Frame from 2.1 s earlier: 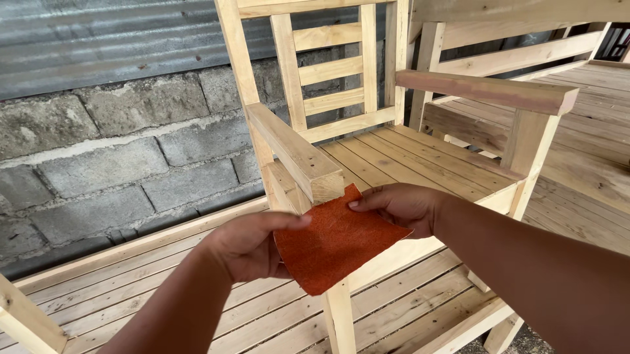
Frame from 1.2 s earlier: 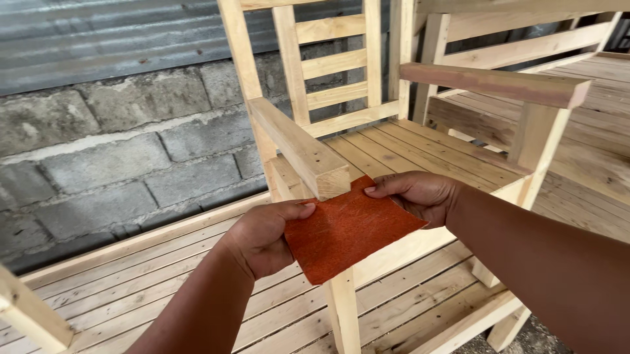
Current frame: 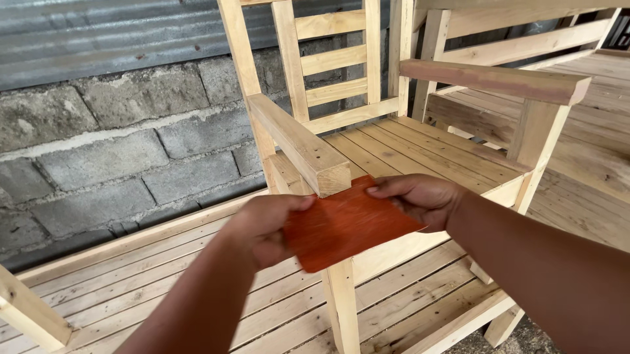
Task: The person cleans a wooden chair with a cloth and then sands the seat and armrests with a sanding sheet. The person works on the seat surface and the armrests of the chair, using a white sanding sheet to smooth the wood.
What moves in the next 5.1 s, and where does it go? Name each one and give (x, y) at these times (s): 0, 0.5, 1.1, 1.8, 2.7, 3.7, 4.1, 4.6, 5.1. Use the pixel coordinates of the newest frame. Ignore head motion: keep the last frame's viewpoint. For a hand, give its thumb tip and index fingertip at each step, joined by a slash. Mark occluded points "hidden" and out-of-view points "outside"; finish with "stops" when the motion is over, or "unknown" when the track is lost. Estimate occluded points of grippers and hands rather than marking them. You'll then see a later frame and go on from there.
orange sanding sheet with white printed back: (346, 224) (306, 232) (310, 268) (325, 211) (332, 202) (304, 155) (303, 154) (315, 157) (300, 165)
left hand: (304, 197)/(315, 202) (273, 200)/(288, 206) (270, 232)/(280, 248) (301, 179)/(319, 186) (306, 155)/(324, 167) (342, 212)/(356, 160) (340, 216)/(357, 164) (361, 222)/(366, 167) (347, 229)/(351, 176)
right hand: (368, 190)/(354, 197) (344, 195)/(337, 201) (348, 226)/(343, 237) (349, 192)/(341, 201) (357, 148)/(343, 186) (361, 134)/(326, 159) (385, 110)/(331, 146) (368, 124)/(340, 142) (343, 145)/(337, 156)

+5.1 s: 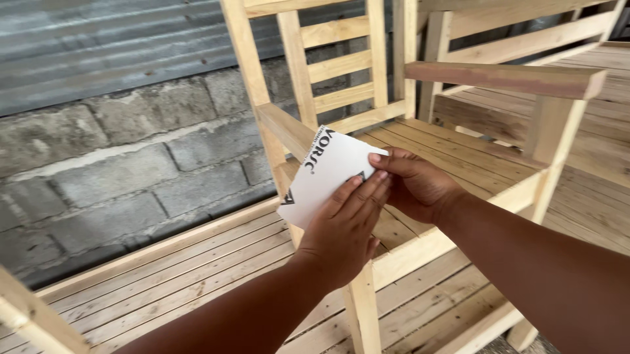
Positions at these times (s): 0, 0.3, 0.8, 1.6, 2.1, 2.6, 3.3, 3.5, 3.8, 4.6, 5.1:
orange sanding sheet with white printed back: (330, 175) (336, 164) (342, 173) (337, 166) (331, 171) (321, 158) (346, 170) (340, 156) (353, 169) (317, 144) (299, 131)
left hand: (380, 239)/(383, 185) (387, 227)/(388, 170) (390, 231)/(393, 176) (395, 215)/(397, 164) (370, 219)/(391, 174) (378, 172)/(375, 162) (360, 169)/(320, 148) (350, 150)/(314, 137) (367, 169)/(320, 152) (314, 136)/(299, 127) (293, 124)/(281, 117)
right hand: (374, 153)/(367, 164) (380, 135)/(363, 145) (385, 143)/(367, 154) (377, 134)/(366, 143) (368, 142)/(361, 151) (400, 109)/(361, 141) (403, 115)/(372, 145) (404, 120)/(372, 148) (403, 124)/(371, 151) (369, 130)/(344, 151) (332, 122)/(319, 137)

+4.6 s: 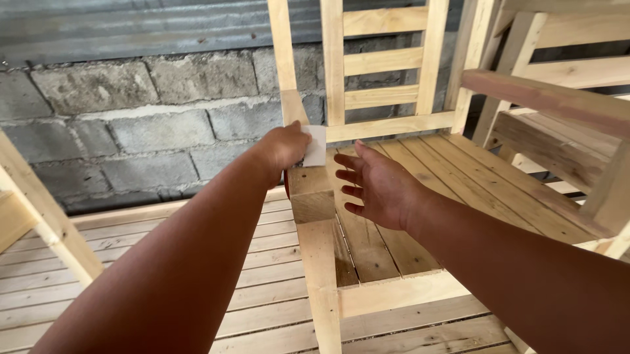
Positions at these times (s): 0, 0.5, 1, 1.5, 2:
orange sanding sheet with white printed back: (311, 147) (306, 128) (310, 109) (300, 113) (291, 126)
left hand: (305, 138)/(297, 125) (298, 120)/(291, 110) (299, 104)/(297, 95) (291, 109)/(299, 111) (281, 120)/(310, 111)
right hand: (358, 142)/(334, 159) (325, 125)/(316, 139) (313, 118)/(305, 131) (325, 116)/(317, 129) (342, 119)/(341, 128)

